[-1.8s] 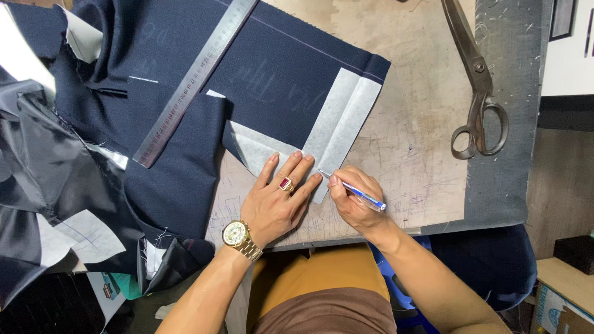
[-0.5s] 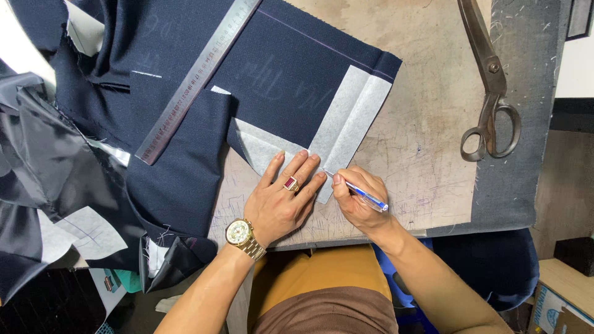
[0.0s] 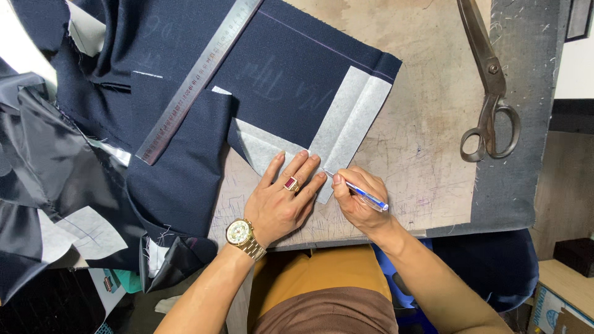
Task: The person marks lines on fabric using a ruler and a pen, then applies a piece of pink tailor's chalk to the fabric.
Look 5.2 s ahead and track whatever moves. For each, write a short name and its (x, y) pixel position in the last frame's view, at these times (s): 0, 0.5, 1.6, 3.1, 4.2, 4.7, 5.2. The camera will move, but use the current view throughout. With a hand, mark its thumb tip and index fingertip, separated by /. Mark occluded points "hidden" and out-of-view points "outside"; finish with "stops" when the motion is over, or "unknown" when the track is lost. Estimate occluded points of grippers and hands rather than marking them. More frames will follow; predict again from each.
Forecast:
blue and white pen: (357, 191) (358, 191) (335, 210) (331, 202) (350, 186) (346, 185) (345, 184)
clear plastic ruler: (200, 74) (200, 74) (209, 63) (332, 171) (338, 163) stops
left hand: (314, 195)/(326, 175) (314, 194)/(326, 174) (194, 138)/(180, 126) (296, 194)/(327, 160) (302, 177)/(336, 153) stops
right hand: (337, 174)/(336, 181) (337, 173)/(335, 181) (327, 203)/(320, 196) (320, 184)/(329, 189) (327, 173)/(349, 175) (325, 174)/(344, 174) (325, 174)/(344, 174)

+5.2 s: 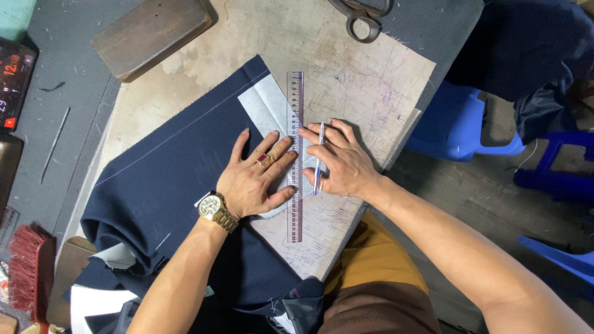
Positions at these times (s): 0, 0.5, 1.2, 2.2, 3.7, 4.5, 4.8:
blue and white pen: (319, 159) (319, 158) (375, 99) (323, 150) stops
right hand: (302, 169)/(310, 155) (300, 169)/(310, 154) (356, 98)/(367, 90) (303, 162)/(310, 144) (302, 158)/(309, 145) (306, 157)/(308, 147) (306, 157)/(309, 147)

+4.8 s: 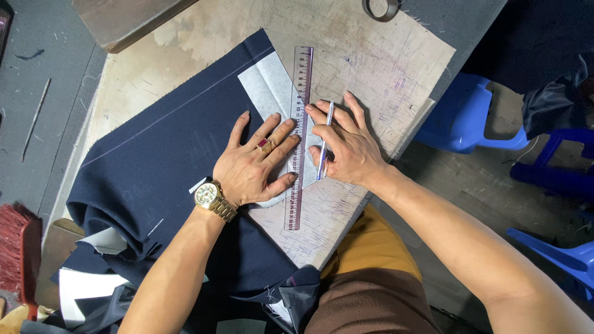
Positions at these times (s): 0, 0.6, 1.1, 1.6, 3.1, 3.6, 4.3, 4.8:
blue and white pen: (326, 140) (326, 140) (326, 141) (349, 87) (330, 91) stops
right hand: (310, 145)/(314, 134) (310, 145)/(314, 134) (311, 145)/(313, 134) (332, 89)/(334, 83) (317, 88)/(319, 85) stops

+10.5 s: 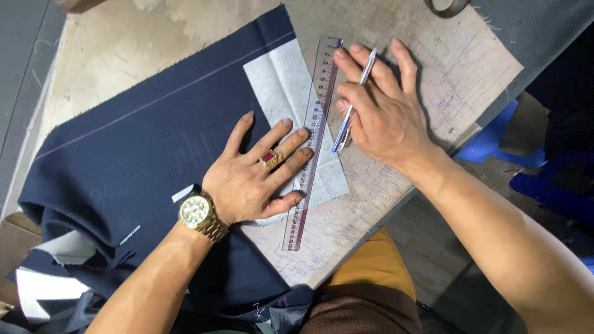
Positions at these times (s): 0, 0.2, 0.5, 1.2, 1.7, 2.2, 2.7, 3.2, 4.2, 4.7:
blue and white pen: (355, 100) (353, 104) (353, 108) (351, 105) (374, 158) (345, 213) (333, 245) (362, 160) (368, 126) (357, 148)
left hand: (303, 196)/(309, 151) (305, 194)/(311, 151) (306, 192)/(311, 152) (297, 177)/(314, 149) (305, 192)/(317, 142) stops
right hand: (339, 95)/(342, 94) (341, 92)/(343, 94) (345, 92)/(344, 93) (348, 96)/(341, 95) (346, 161)/(347, 151) (323, 211)/(323, 211) (311, 248)/(314, 242) (332, 172)/(329, 181) (340, 135)/(338, 128) (334, 151)/(332, 148)

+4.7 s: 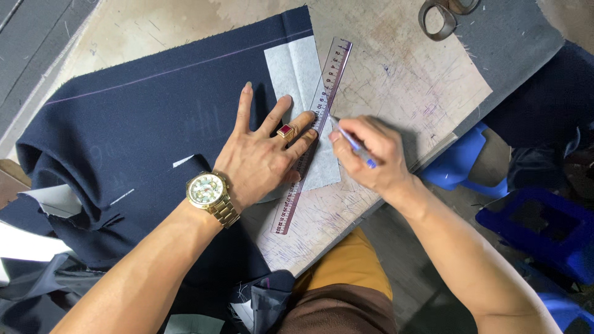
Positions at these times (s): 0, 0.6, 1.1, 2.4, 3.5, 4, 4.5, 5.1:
blue and white pen: (354, 143) (349, 169) (398, 66) stops
pink tailor's chalk: hidden hidden hidden outside (249, 249) (328, 220) (328, 220) (320, 213)
left hand: (301, 174)/(318, 129) (298, 176)/(317, 130) (300, 179)/(316, 131) outside (260, 248)/(265, 247) (296, 170)/(305, 146) (297, 178)/(316, 127) (296, 177)/(312, 126)
right hand: (336, 137)/(334, 135) (329, 161)/(329, 182) (370, 94)/(391, 74) (307, 161)/(324, 115) (300, 153)/(313, 110) (313, 152)/(312, 106) (321, 153)/(319, 106) (320, 220)/(324, 226)

